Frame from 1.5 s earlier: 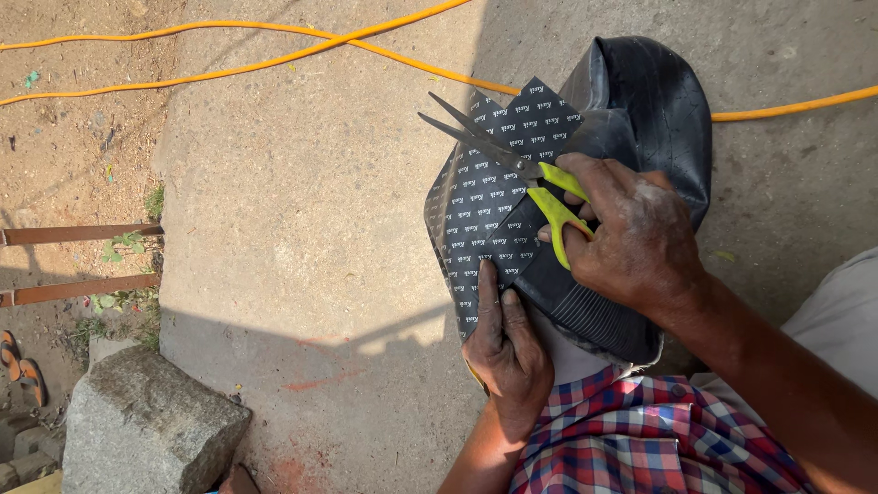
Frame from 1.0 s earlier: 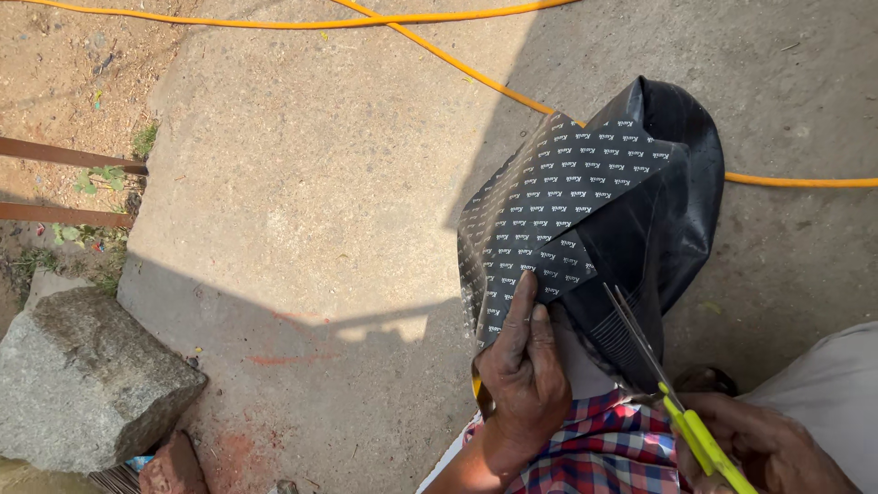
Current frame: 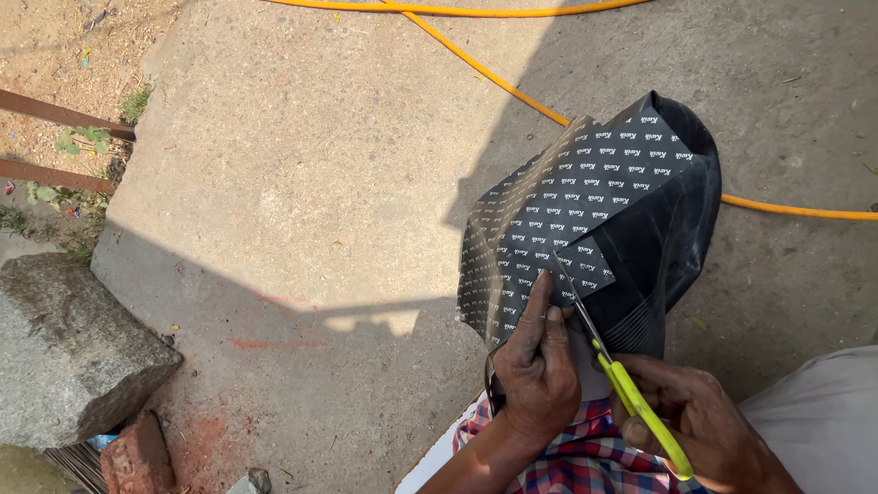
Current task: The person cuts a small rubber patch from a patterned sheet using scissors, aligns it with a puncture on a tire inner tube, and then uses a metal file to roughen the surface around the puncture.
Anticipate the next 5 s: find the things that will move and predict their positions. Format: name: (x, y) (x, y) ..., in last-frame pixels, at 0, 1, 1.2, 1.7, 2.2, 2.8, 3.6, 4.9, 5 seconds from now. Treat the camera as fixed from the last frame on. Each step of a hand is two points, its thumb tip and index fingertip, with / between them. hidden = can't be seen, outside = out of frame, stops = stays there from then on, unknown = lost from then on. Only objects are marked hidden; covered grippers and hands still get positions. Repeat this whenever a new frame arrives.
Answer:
scissors with yellow-green handles: (604, 354) (598, 347) (594, 342) (596, 333) (596, 334) (606, 336) stops
left hand: (553, 315)/(546, 273) (551, 316)/(544, 273) (553, 319)/(547, 275) (553, 311)/(546, 270) (545, 309)/(538, 273) (559, 318)/(556, 281) (559, 327)/(561, 291) stops
right hand: (624, 428)/(604, 370) (611, 417)/(603, 372) (607, 408)/(598, 369) (612, 404)/(601, 356) (617, 402)/(601, 356) (619, 404)/(607, 359) (615, 399)/(606, 357) (618, 390)/(606, 351) (624, 393)/(608, 352)

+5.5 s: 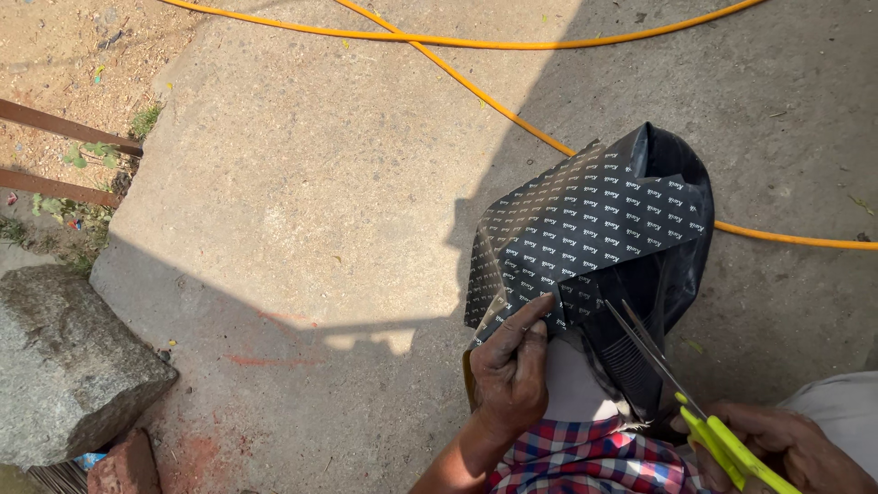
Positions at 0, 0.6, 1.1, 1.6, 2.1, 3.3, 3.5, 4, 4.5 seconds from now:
scissors with yellow-green handles: (683, 401) (656, 382) (657, 361) (797, 328) outside outside outside (764, 412) (758, 404)
black patterned rubber sheet: (569, 236) (588, 233) (575, 249) (596, 219) outside hidden hidden hidden hidden
small black rubber patch: (579, 299) (540, 290) (510, 293) (521, 233) outside (813, 389) (782, 365) (730, 336) (735, 347)
left hand: (535, 326)/(544, 297) (559, 317)/(550, 284) (531, 307)/(522, 291) (534, 269)/(537, 229) unknown
right hand: (723, 448)/(695, 425) (681, 437)/(661, 409) (689, 418)/(663, 388) (833, 394)/(750, 341) outside (832, 414)/(876, 373) (792, 392)/(829, 358) (722, 478)/(794, 399) (724, 465)/(785, 381)

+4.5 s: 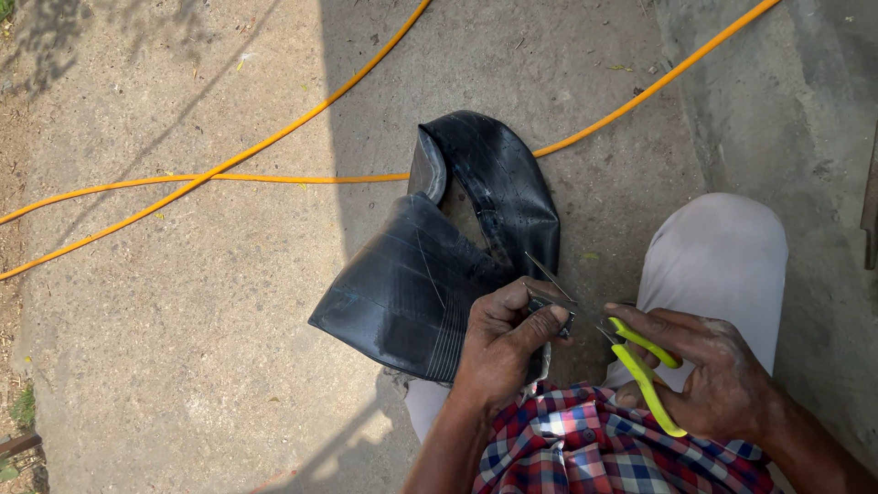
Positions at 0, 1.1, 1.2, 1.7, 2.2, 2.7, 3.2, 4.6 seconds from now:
scissors with yellow-green handles: (610, 333) (632, 336) (628, 336) (624, 339) (615, 348) (605, 332) (598, 325) (597, 326)
small black rubber patch: (553, 314) (568, 330) (570, 337) (566, 341) (546, 288) (547, 285) stops
left hand: (562, 309)/(568, 310) (567, 325)/(573, 319) (571, 331)/(577, 326) (571, 332)/(578, 329) (549, 292)/(533, 258) (550, 283)/(535, 262) (549, 279)/(534, 260) (539, 277)/(528, 254)
right hand: (621, 401)/(613, 305) (655, 400)/(632, 309) (655, 394)/(623, 308) (652, 387)/(628, 309) (620, 410)/(622, 331) (611, 378)/(619, 309) (599, 373)/(612, 308) (605, 370)/(601, 307)

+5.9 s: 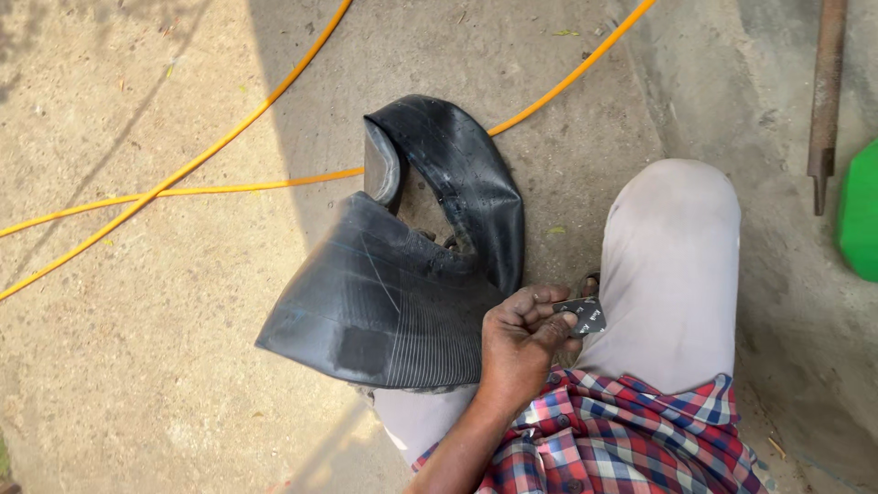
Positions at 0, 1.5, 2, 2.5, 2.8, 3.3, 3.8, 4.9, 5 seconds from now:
small black rubber patch: (582, 316) (428, 375) (384, 351) (375, 353) (374, 354) (372, 363) stops
left hand: (569, 313)/(567, 292) (400, 400)/(394, 390) (372, 397)/(308, 379) (368, 381)/(289, 378) (365, 374)/(291, 372) (374, 379)/(320, 371) (369, 377)/(362, 351) (377, 375)/(354, 365) (379, 374)/(358, 371)
right hand: (785, 317)/(804, 287) (453, 360)/(449, 344) (402, 339)/(402, 327) (396, 341)/(399, 329) (397, 342)/(398, 329) (387, 357)/(381, 344) (430, 319)/(419, 310) (393, 363)/(387, 339) (394, 359)/(393, 341)

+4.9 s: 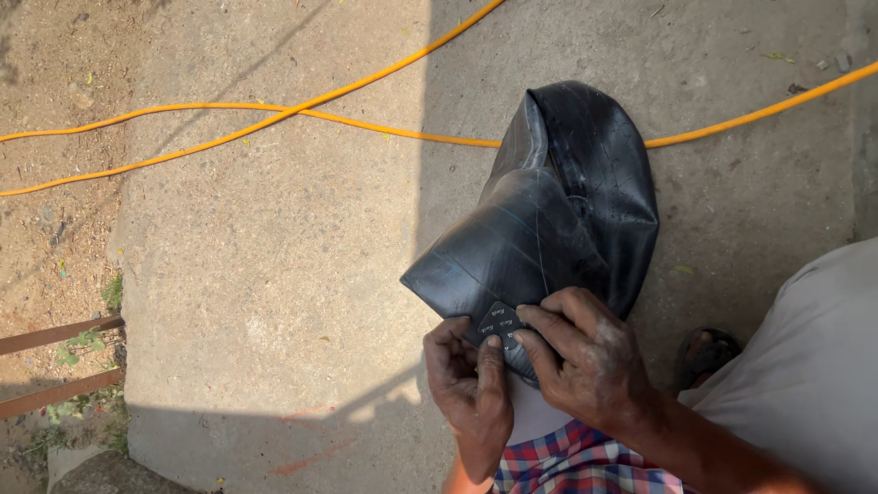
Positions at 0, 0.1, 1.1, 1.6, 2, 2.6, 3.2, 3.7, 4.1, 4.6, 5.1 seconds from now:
scissors with yellow-green handles: hidden hidden outside outside outside (704, 401) (680, 383) (671, 376) (666, 368) (666, 359) (711, 389)
small black rubber patch: (501, 327) (501, 328) (711, 309) (731, 307) (734, 307) (644, 303) (625, 304) (624, 312) (625, 319) (627, 320) (639, 325)
left hand: (491, 339)/(473, 319) (493, 339)/(474, 327) (694, 320)/(698, 299) (722, 324)/(726, 293) (741, 327)/(736, 295) (658, 323)/(648, 296) (640, 321)/(629, 297) (643, 324)/(631, 299) (639, 329)/(631, 301) (642, 333)/(634, 304) (643, 321)/(632, 310)
right hand: (522, 337)/(524, 310) (524, 333)/(528, 315) outside outside unknown

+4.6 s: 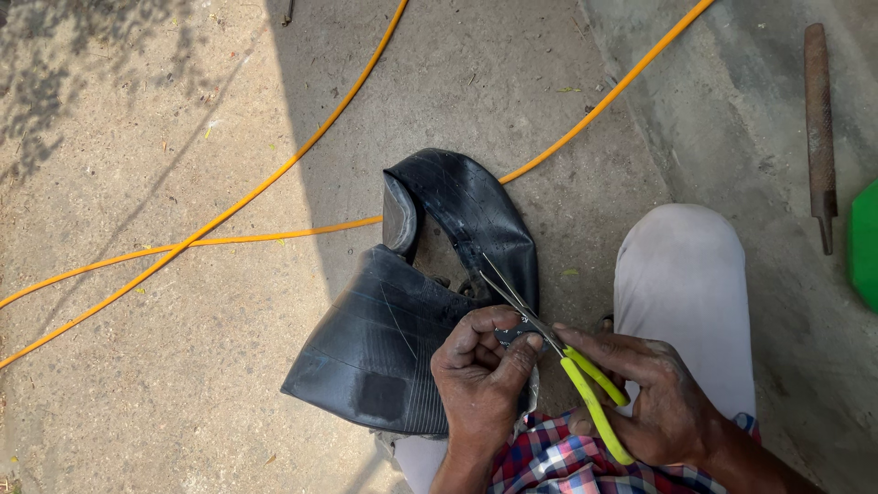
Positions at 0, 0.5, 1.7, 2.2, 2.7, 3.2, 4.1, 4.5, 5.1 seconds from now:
scissors with yellow-green handles: (562, 353) (606, 364) (594, 374) (588, 362) (577, 364) (560, 361) (567, 340) (579, 363) (557, 351)
small black rubber patch: (517, 332) (526, 332) (503, 319) (493, 322) (493, 320) (493, 322) (500, 320) (494, 307) (497, 310)
left hand: (532, 338)/(517, 317) (528, 328)/(516, 322) (506, 318)/(497, 293) (511, 324)/(500, 302) (509, 327)/(500, 309) (505, 326)/(493, 311) (508, 326)/(492, 308) (509, 313)/(488, 293) (513, 316)/(490, 299)
right hand: (571, 421)/(564, 327) (615, 425)/(598, 334) (627, 446)/(595, 350) (622, 401)/(588, 355) (587, 433)/(567, 341) (570, 424)/(556, 335) (576, 400)/(564, 319) (589, 425)/(575, 332) (556, 411)/(559, 321)

